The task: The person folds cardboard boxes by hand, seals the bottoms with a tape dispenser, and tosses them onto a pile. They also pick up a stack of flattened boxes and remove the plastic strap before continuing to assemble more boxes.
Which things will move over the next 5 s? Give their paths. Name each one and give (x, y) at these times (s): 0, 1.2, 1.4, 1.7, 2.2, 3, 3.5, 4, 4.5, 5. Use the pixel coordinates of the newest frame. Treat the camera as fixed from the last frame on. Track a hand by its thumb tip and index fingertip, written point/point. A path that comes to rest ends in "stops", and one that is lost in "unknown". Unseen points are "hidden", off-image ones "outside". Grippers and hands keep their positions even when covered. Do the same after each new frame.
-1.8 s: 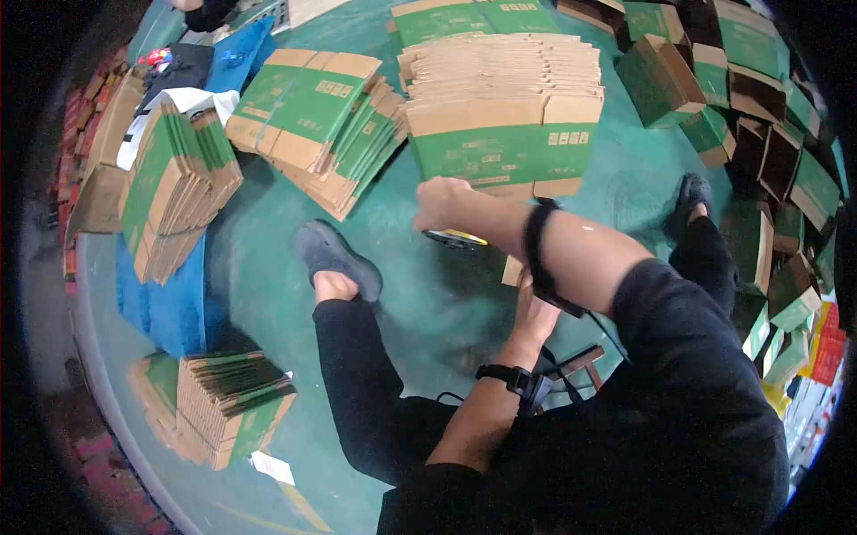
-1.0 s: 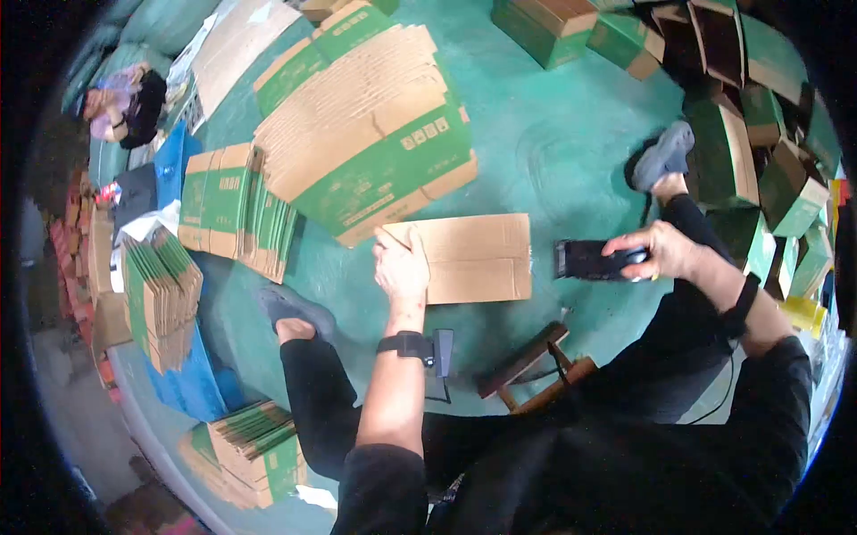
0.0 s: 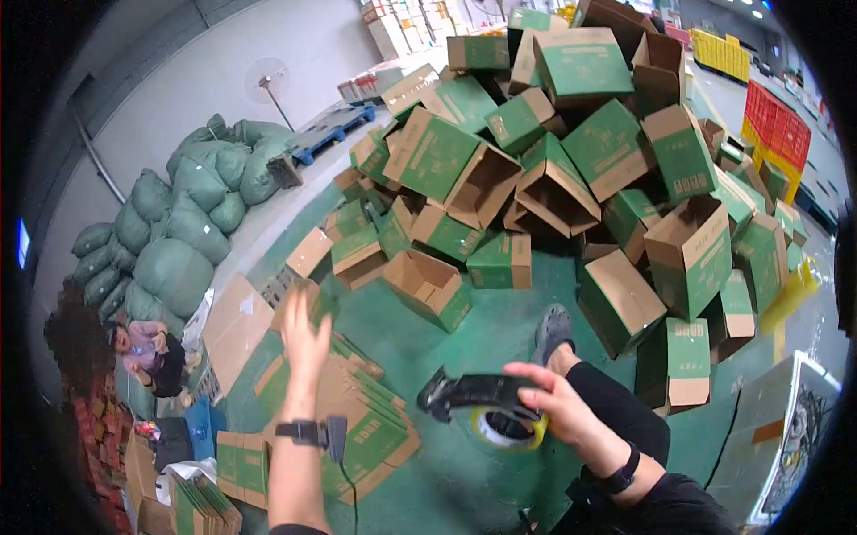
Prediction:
black tape dispenser with yellow roll: (489, 404) (410, 468) (402, 455) (376, 452) (347, 505) (383, 471) (401, 489) (315, 514) (337, 523) (471, 493)
green and brown cardboard box: (351, 431) (407, 509) (406, 505) (418, 510) (431, 524) (419, 507) (414, 507) (415, 502) stops
left hand: (322, 321)/(296, 293) (342, 514)/(327, 509) (330, 516)/(321, 514) (360, 523)/(348, 516) (406, 518)/(396, 507) (367, 502)/(345, 497) (420, 534)/(399, 513) (420, 529)/(400, 511) (417, 528)/(400, 512) (377, 486)/(358, 488)
right hand: (527, 385)/(512, 363) (418, 510)/(427, 484) (415, 498)/(420, 471) (400, 492)/(404, 475) (378, 501)/(367, 496) (404, 501)/(386, 489) (408, 500)/(394, 491) (309, 518)/(306, 504) (332, 519)/(332, 511) (492, 495)/(477, 485)

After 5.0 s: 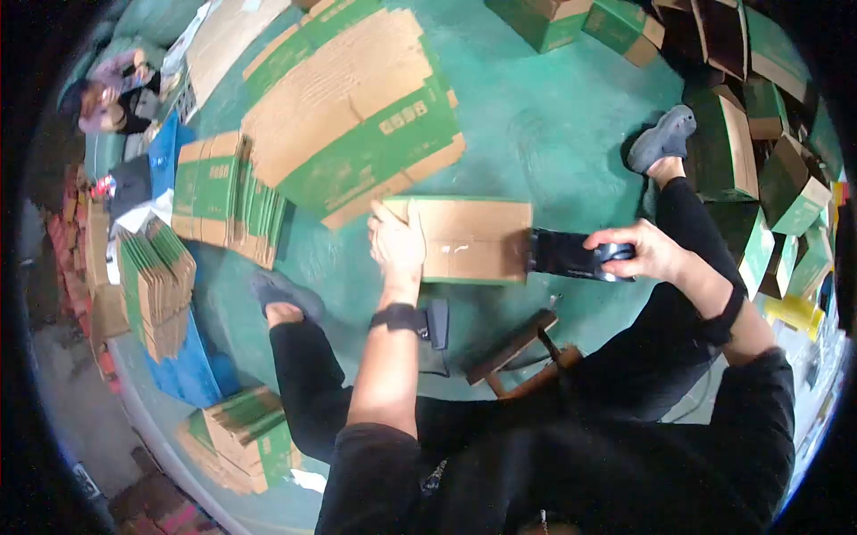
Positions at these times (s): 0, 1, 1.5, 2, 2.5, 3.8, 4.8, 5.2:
black tape dispenser with yellow roll: (578, 254) (783, 104) (610, 125) (584, 103) (503, 187) (433, 245) (441, 235) (417, 181)
green and brown cardboard box: (364, 140) (364, 140) (365, 121) (399, 223) (410, 258) (435, 242) (446, 238) (438, 243)
right hand: (609, 269)/(593, 246) (814, 149)/(786, 113) (657, 145)/(627, 136) (552, 178)/(558, 162) (492, 264)/(502, 213) (442, 246)/(425, 227) (447, 234)/(431, 213) (449, 218)/(431, 194)

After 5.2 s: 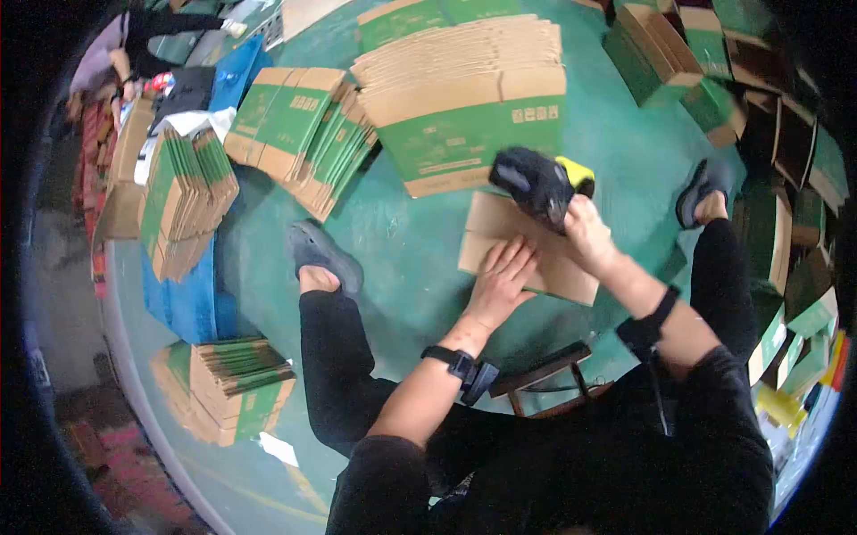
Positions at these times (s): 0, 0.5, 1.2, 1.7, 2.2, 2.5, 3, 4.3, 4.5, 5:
black tape dispenser with yellow roll: (540, 186) (412, 216) (632, 279) (622, 284) hidden (766, 236) (688, 197) (591, 225) (595, 208) (594, 165)
green and brown cardboard box: (469, 130) (469, 130) (469, 130) (469, 130) (469, 130) (469, 130) (476, 107) (529, 280) (536, 293) (524, 249)
left hand: (532, 296)/(537, 255) (529, 293)/(531, 257) (539, 279)/(525, 252) (509, 198)/(471, 196) unknown
right hand: (557, 230)/(550, 202) (377, 210)/(390, 192) (658, 299)/(648, 279) (608, 274)/(606, 273) unknown

